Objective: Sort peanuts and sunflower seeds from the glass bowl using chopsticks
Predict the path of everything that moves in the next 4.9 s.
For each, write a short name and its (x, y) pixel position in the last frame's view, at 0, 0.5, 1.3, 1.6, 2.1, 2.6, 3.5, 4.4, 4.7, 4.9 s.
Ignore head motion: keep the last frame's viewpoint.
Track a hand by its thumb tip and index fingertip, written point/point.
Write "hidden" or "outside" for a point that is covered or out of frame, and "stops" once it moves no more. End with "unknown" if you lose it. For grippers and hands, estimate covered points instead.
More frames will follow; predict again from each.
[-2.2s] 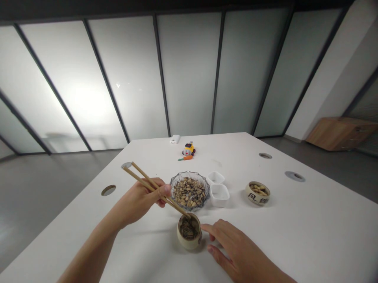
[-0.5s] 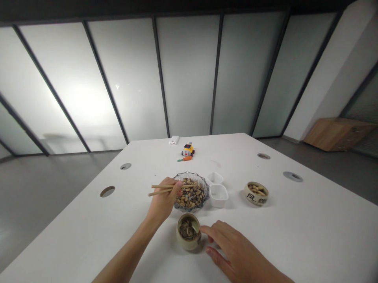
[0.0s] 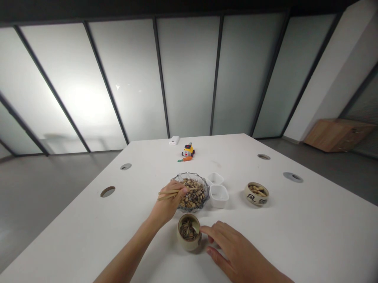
pair of wooden chopsticks: (174, 193) (174, 194) (166, 187) (170, 193) (180, 205) (200, 179) (212, 185) (213, 205) (217, 205) (214, 205)
left hand: (187, 186)/(189, 196) (187, 188)/(190, 197) (179, 180)/(180, 191) (182, 185)/(183, 199) (183, 199)/(191, 201) (167, 178)/(170, 174) (167, 210)/(168, 212) (170, 214)/(171, 216) stops
right hand: (211, 248)/(197, 235) (211, 248)/(198, 234) (212, 245)/(199, 233) (213, 233)/(205, 218) (182, 203)/(172, 200) (197, 180)/(195, 183) (209, 177)/(208, 186) (210, 203)/(206, 206) stops

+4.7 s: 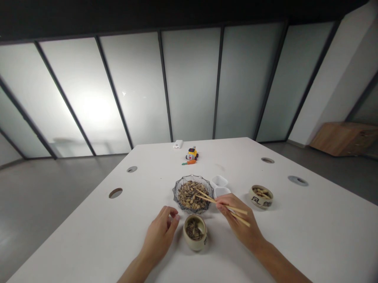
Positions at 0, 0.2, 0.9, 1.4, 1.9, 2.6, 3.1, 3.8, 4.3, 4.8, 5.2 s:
pair of wooden chopsticks: (222, 205) (219, 205) (219, 206) (241, 198) (237, 199) (220, 205) (242, 196) (242, 201) (224, 207) (221, 209) (221, 209)
left hand: (177, 215)/(178, 218) (178, 216)/(178, 219) (178, 217)/(179, 220) (177, 217)/(179, 221) (177, 218)/(179, 221) (178, 218)/(180, 222) (178, 217)/(180, 222) (178, 218)/(180, 223) (178, 218)/(180, 225) stops
right hand: (219, 204)/(215, 207) (216, 204)/(213, 206) (216, 205)/(211, 208) (247, 187)/(240, 195) (236, 191)/(232, 198) (217, 202)/(212, 206) (246, 188)/(237, 194) (243, 190)/(237, 200) (223, 206)/(218, 211) (218, 207)/(214, 213) (217, 208)/(212, 213)

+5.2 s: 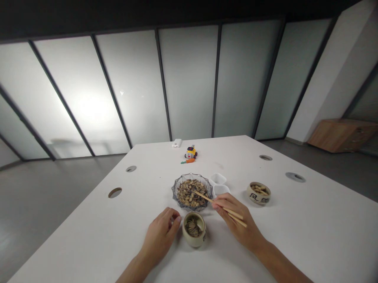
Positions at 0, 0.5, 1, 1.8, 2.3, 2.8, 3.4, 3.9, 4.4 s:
pair of wooden chopsticks: (219, 206) (217, 207) (226, 198) (237, 198) (226, 207) (233, 201) (238, 204) (215, 208) (211, 210)
right hand: (216, 205)/(211, 210) (214, 207)/(211, 212) (226, 195)/(220, 200) (233, 193)/(229, 198) (222, 207)/(216, 213) (231, 198)/(224, 203) (239, 195)/(233, 207) (213, 205)/(209, 210) (207, 207)/(203, 214)

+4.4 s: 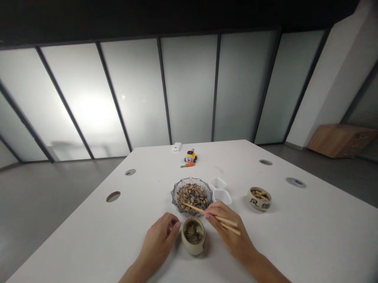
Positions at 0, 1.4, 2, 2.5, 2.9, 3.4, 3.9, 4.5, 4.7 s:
pair of wooden chopsticks: (211, 215) (213, 213) (212, 214) (227, 201) (233, 219) (229, 208) (222, 217) stops
right hand: (207, 213)/(203, 219) (209, 209)/(205, 216) (211, 209)/(207, 216) (235, 193)/(227, 200) (238, 199)/(235, 213) (226, 203)/(223, 210) (216, 216)/(214, 223) (214, 219)/(212, 226) (217, 217)/(212, 223)

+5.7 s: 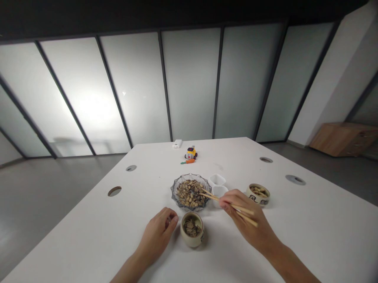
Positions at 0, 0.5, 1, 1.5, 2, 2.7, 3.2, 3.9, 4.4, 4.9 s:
pair of wooden chopsticks: (229, 204) (221, 208) (222, 206) (220, 209) (222, 209) (218, 212) (232, 201) (227, 203) (217, 207) (236, 197)
right hand: (224, 201)/(220, 207) (215, 208)/(212, 214) (217, 206)/(214, 213) (215, 208)/(211, 214) (217, 207)/(213, 213) (212, 210)/(209, 217) (228, 197)/(222, 204) (224, 199)/(220, 205) (214, 207)/(209, 211) (237, 189)/(230, 198)

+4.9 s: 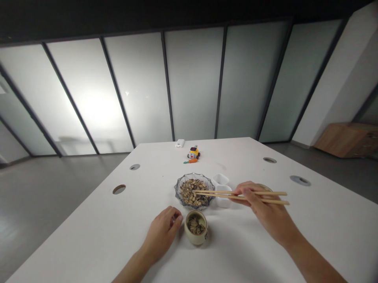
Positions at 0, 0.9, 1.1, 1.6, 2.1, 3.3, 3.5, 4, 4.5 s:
pair of wooden chopsticks: (240, 196) (228, 201) (222, 201) (222, 202) (224, 202) (221, 204) (221, 203) (230, 197) (237, 211)
right hand: (241, 188)/(234, 197) (225, 197)/(220, 201) (219, 200)/(215, 203) (220, 200)/(215, 204) (221, 200)/(217, 204) (219, 202)/(214, 205) (219, 202)/(213, 207) (231, 194)/(224, 199) (246, 194)/(239, 207)

